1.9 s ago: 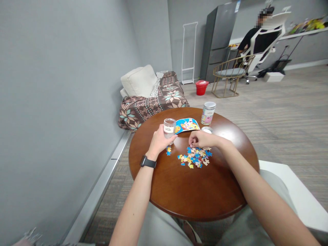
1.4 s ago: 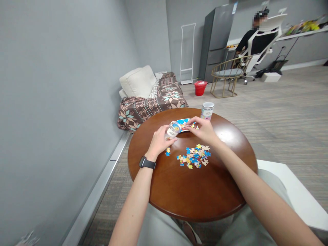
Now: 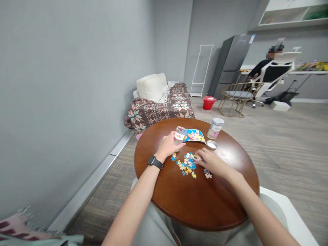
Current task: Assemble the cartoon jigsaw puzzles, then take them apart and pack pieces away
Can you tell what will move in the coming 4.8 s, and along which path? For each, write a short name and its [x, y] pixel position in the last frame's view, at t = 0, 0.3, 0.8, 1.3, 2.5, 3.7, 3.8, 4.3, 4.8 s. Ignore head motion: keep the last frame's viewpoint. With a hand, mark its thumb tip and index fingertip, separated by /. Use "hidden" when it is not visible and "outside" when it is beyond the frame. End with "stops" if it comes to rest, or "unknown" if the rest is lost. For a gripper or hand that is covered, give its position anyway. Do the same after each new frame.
clear jar with white label: [179, 135] [179, 135] [181, 136] [186, 143] [173, 132] [169, 130] [169, 130] [170, 130] [173, 130]
left hand: [184, 144]/[178, 137] [184, 144]/[178, 137] [185, 146]/[180, 138] [185, 150]/[185, 138] [179, 137]/[172, 133] [175, 135]/[168, 133] [175, 135]/[168, 133] [175, 136]/[168, 133] [178, 138]/[172, 131]
right hand: [195, 160]/[194, 157] [191, 157]/[191, 154] [194, 139]/[190, 140] [195, 140]/[188, 137] [189, 145]/[187, 145] [179, 166]/[173, 158] [179, 166]/[174, 158] [181, 164]/[176, 161] [180, 151]/[178, 151]

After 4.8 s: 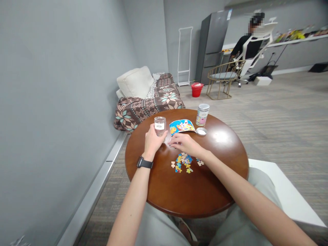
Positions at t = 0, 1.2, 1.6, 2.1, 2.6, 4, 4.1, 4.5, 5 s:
clear jar with white label: [160, 126] [166, 128] [163, 126] [163, 126] [163, 127] [173, 130] [168, 128] [164, 126] [164, 126]
left hand: [166, 132]/[159, 127] [173, 136]/[164, 125] [170, 133]/[161, 125] [169, 133]/[161, 125] [170, 134]/[161, 125] [176, 140]/[170, 128] [172, 136]/[165, 128] [169, 133]/[163, 129] [169, 133]/[162, 129]
right hand: [170, 145]/[168, 146] [175, 148]/[173, 140] [184, 163]/[174, 148] [183, 156]/[176, 148] [184, 153]/[180, 151] [183, 127]/[185, 134] [177, 138]/[181, 145] [167, 171]/[163, 169] [173, 169]/[171, 162]

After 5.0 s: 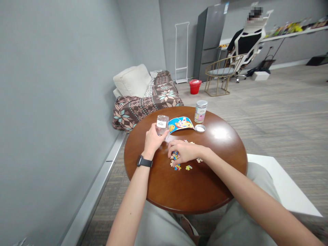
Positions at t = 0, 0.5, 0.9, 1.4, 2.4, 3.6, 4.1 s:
beige puzzle piece: [172, 163] [173, 160] [173, 160] [173, 160] [173, 160] [176, 158] hidden
right hand: [172, 166]/[170, 160] [174, 160]/[173, 159] [178, 161]/[174, 157] [180, 156]/[176, 155] [176, 131]/[176, 132] [176, 159]/[175, 159] [182, 160]/[179, 157]

